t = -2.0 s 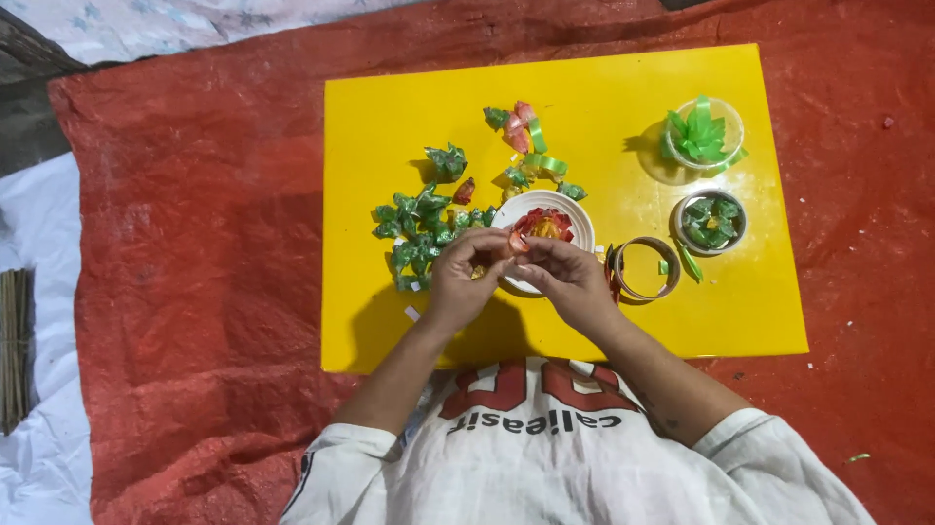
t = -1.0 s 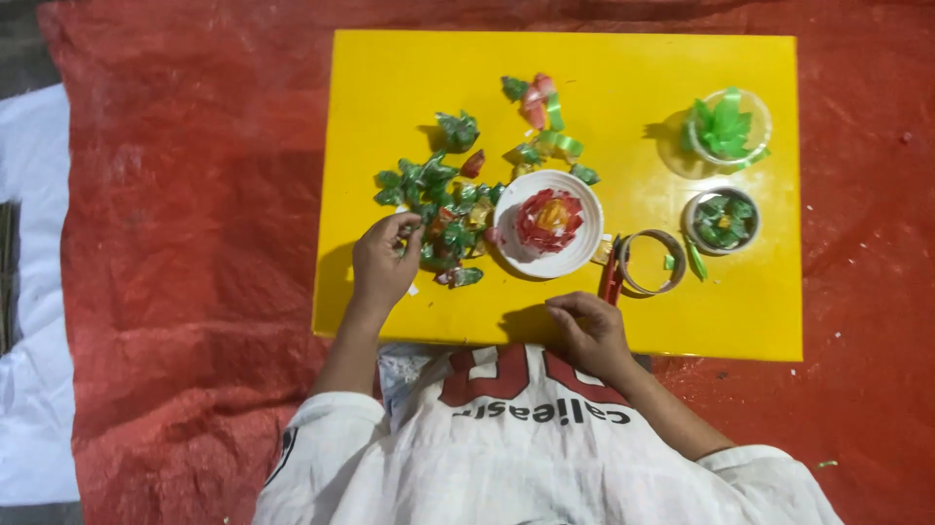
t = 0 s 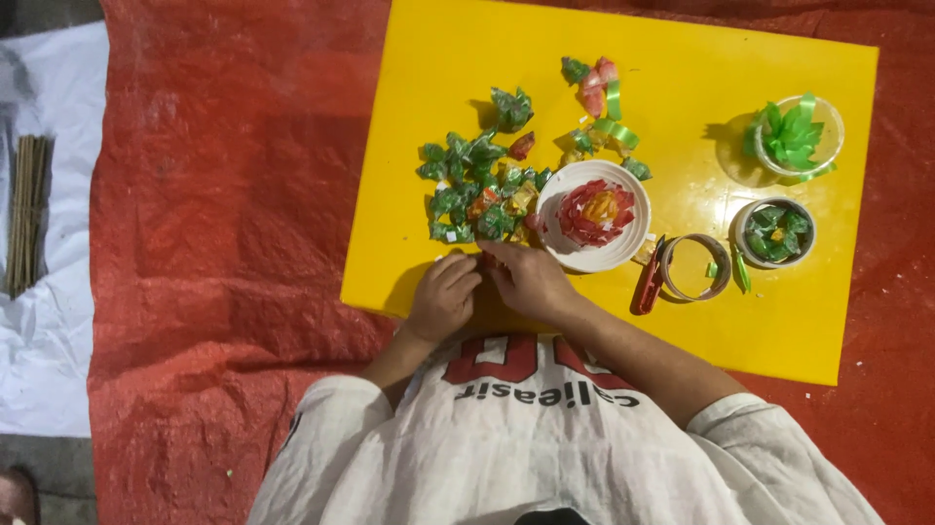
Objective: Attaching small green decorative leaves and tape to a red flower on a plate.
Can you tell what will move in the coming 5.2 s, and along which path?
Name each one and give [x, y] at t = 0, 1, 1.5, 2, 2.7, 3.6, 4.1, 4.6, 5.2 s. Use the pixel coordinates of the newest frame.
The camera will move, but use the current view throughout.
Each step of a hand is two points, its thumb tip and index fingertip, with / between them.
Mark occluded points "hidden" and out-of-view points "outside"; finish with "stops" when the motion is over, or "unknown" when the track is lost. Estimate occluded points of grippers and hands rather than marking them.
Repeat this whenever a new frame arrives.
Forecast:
green leaf with red petal: [492, 269] [490, 275] [507, 260] [513, 277] [465, 252] [473, 254] stops
small red ribbon petal: hidden [499, 263] [526, 247] [531, 256] [656, 237] [672, 243] [677, 262] [680, 269] [636, 254]
left hand: [467, 271]/[479, 282] [493, 296]/[488, 270] [520, 271]/[509, 264] [519, 282]/[509, 278] [465, 253]/[460, 252] [512, 273]/[507, 240] [585, 299]/[571, 251] [570, 274]/[583, 267] [570, 265]/[576, 202]
right hand: [498, 271]/[482, 247] [494, 275]/[499, 258] [524, 256]/[527, 235] [530, 256]/[529, 242] [663, 245]/[670, 231] [672, 247]/[685, 237] [670, 268]/[679, 251] [685, 267]/[692, 254] [633, 266]/[639, 250]

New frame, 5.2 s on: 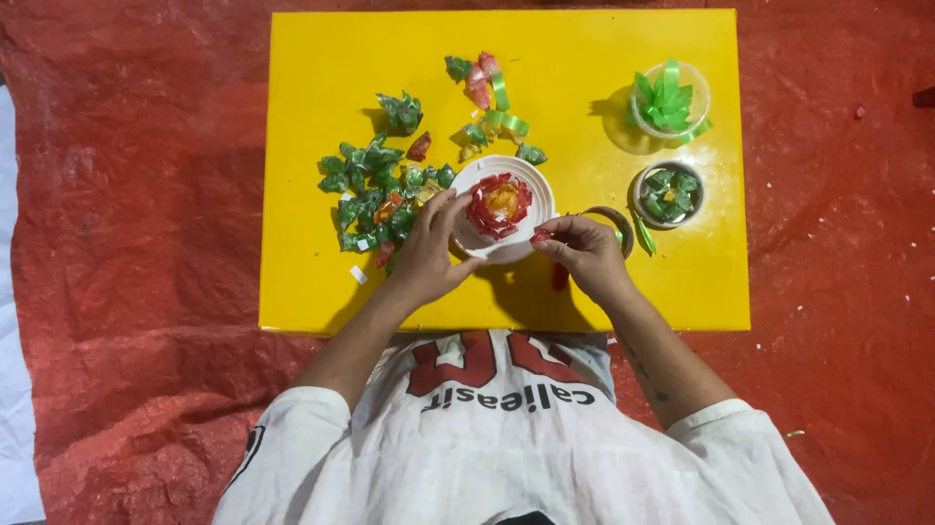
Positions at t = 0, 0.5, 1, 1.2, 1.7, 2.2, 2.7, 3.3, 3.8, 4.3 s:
small red ribbon petal: [539, 238] [528, 233] [518, 233] [516, 233] [516, 233] hidden hidden hidden hidden hidden
left hand: [477, 257]/[469, 195] [498, 258]/[490, 175] [502, 255]/[497, 185] [500, 253]/[497, 186] [502, 252]/[499, 190] [507, 252]/[491, 172] [491, 243]/[467, 181] [492, 257]/[499, 236] [422, 253]/[428, 271] [462, 277]/[467, 309]
right hand: [538, 250]/[541, 233] [534, 238]/[532, 229] [526, 238]/[528, 228] [527, 239]/[530, 230] [527, 238]/[528, 231] [554, 218]/[556, 204] [563, 229]/[570, 206] [492, 265]/[500, 201] [483, 297]/[487, 262] [491, 308]/[490, 314]

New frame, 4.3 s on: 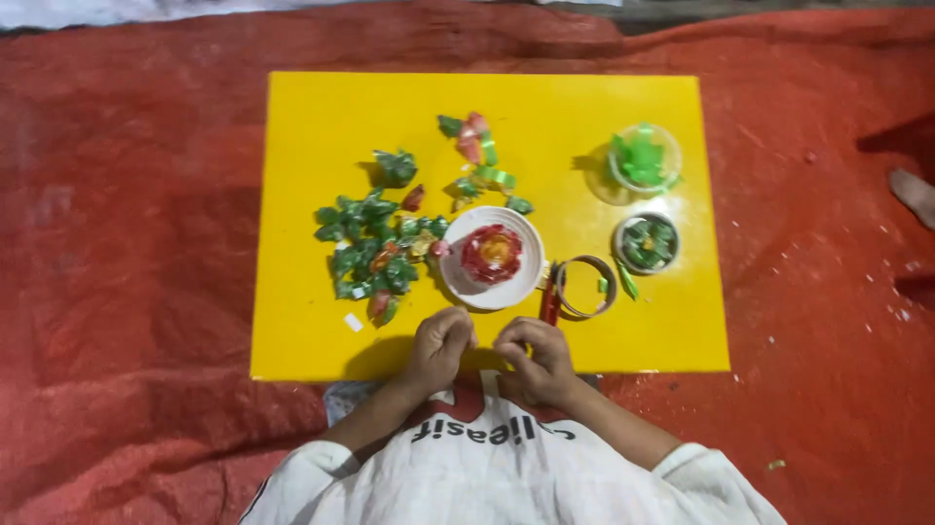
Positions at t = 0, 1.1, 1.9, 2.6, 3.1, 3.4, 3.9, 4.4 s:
pink ribbon petal: [475, 124] [475, 124] [475, 124] [442, 139] [388, 151] [426, 213] [437, 244] [405, 170]
pink ribbon petal: [469, 146] [469, 146] [469, 146] [448, 166] [409, 187] [455, 246] [475, 272] [511, 252]
left hand: [466, 316]/[471, 347] [448, 355]/[450, 340] [437, 255]/[429, 248] [442, 153]/[436, 150] [390, 167]/[389, 155] [427, 231]/[418, 226] [449, 250]/[438, 242] [415, 184]/[413, 159]
right hand: [495, 345]/[494, 351] [537, 346]/[536, 347] [524, 364]/[533, 356] [525, 373]/[537, 370] [505, 309]/[501, 282] [450, 242]/[442, 225] [472, 269]/[471, 246] [526, 252]/[525, 232]

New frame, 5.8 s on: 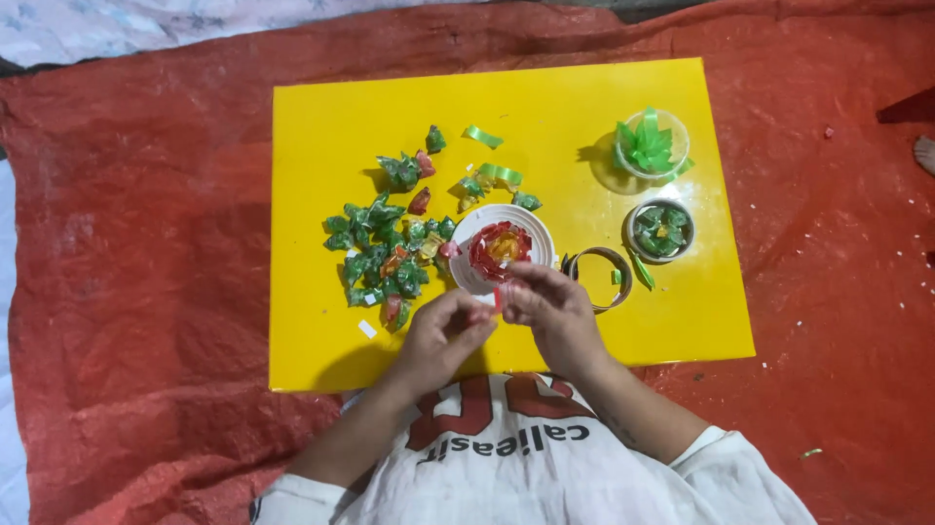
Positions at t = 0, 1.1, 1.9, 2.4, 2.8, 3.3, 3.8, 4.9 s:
pink ribbon petal: [501, 299] [603, 247] [566, 247] [554, 258] [549, 254] [542, 254] hidden hidden
left hand: [492, 325]/[488, 323] [451, 315]/[453, 316] [536, 282]/[509, 221] [529, 293]/[512, 228] [531, 294]/[515, 230] [529, 295]/[510, 225] [500, 265]/[489, 200] [489, 231]/[482, 194]
right hand: [514, 290]/[509, 272] [608, 258]/[615, 241] [570, 250]/[560, 245] [559, 262]/[554, 257] [553, 260]/[552, 254] [552, 258]/[546, 249] [500, 285]/[546, 208] [519, 264]/[570, 186]

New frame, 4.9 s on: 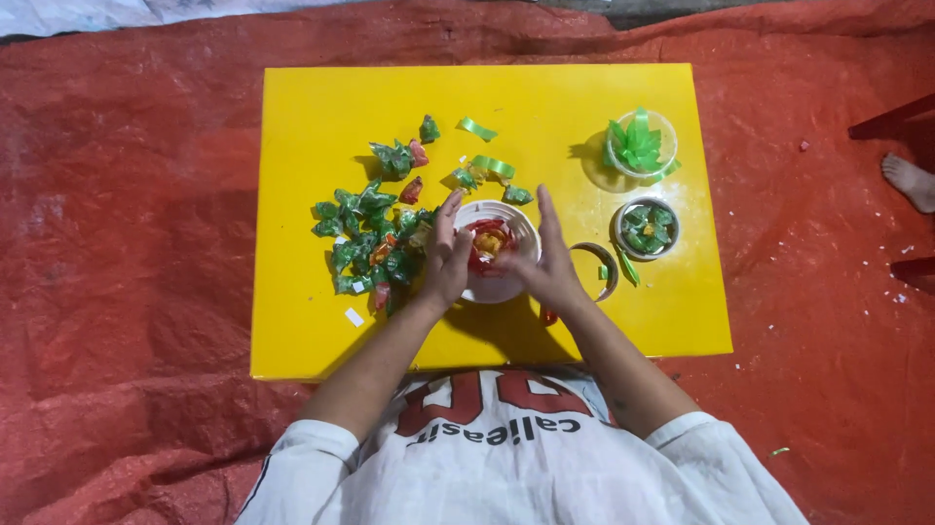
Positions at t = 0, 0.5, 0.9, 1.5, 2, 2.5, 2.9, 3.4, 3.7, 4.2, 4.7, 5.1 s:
small green leaf: [516, 195] [516, 195] [516, 195] [519, 202] [569, 196] [488, 317] [491, 334] [501, 318] [498, 316] [515, 293] [497, 291] [499, 291]
left hand: [465, 228]/[459, 192] [487, 234]/[493, 224] [481, 230]/[468, 208] [424, 290]/[423, 276] [422, 313]/[429, 302] [480, 321]/[486, 294] [483, 341]/[485, 328] [497, 328]/[499, 318] [495, 323]/[496, 321] [470, 295]/[466, 251] [480, 285]/[484, 217] [483, 290]/[487, 224]
right hand: [493, 262]/[545, 186] [520, 228]/[487, 218] [522, 223]/[498, 204] [524, 204]/[523, 190] [576, 190]/[578, 180] [502, 326]/[489, 303] [499, 344]/[496, 323] [512, 329]/[511, 312] [513, 322]/[510, 310] [520, 301]/[523, 291] [510, 293]/[508, 288] [512, 292]/[511, 287]

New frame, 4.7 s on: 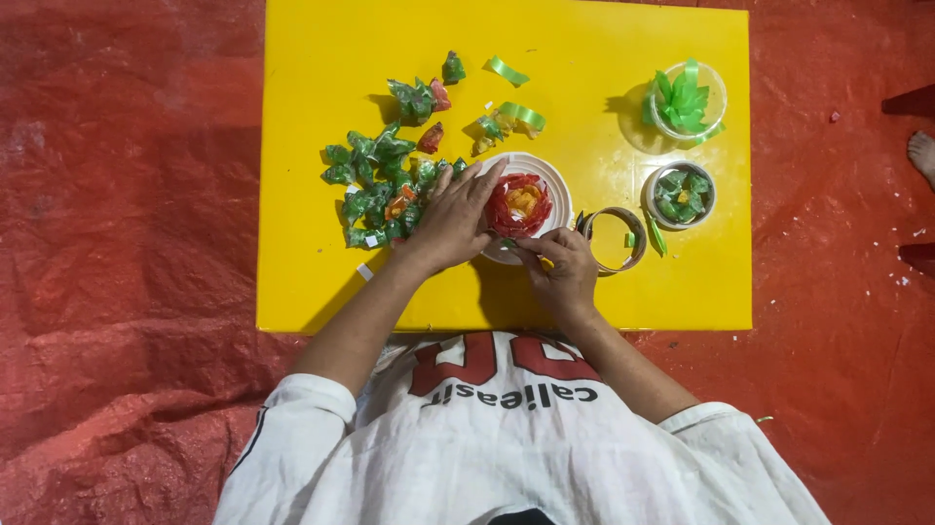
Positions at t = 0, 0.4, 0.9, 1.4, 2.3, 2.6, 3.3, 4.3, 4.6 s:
left hand: [490, 237]/[502, 162] [493, 242]/[505, 171] [499, 250]/[518, 169] [496, 252]/[518, 173] [503, 248]/[517, 176] [505, 249]/[519, 176] [498, 250]/[524, 167] [484, 212]/[488, 138] [428, 129]/[430, 88]
right hand: [522, 248]/[521, 242] [524, 247]/[525, 242] [523, 249]/[520, 252] [524, 247]/[521, 249] [523, 247]/[535, 243] [522, 253]/[537, 247] [526, 246]/[531, 243] [540, 257]/[536, 252] [541, 263]/[541, 257]

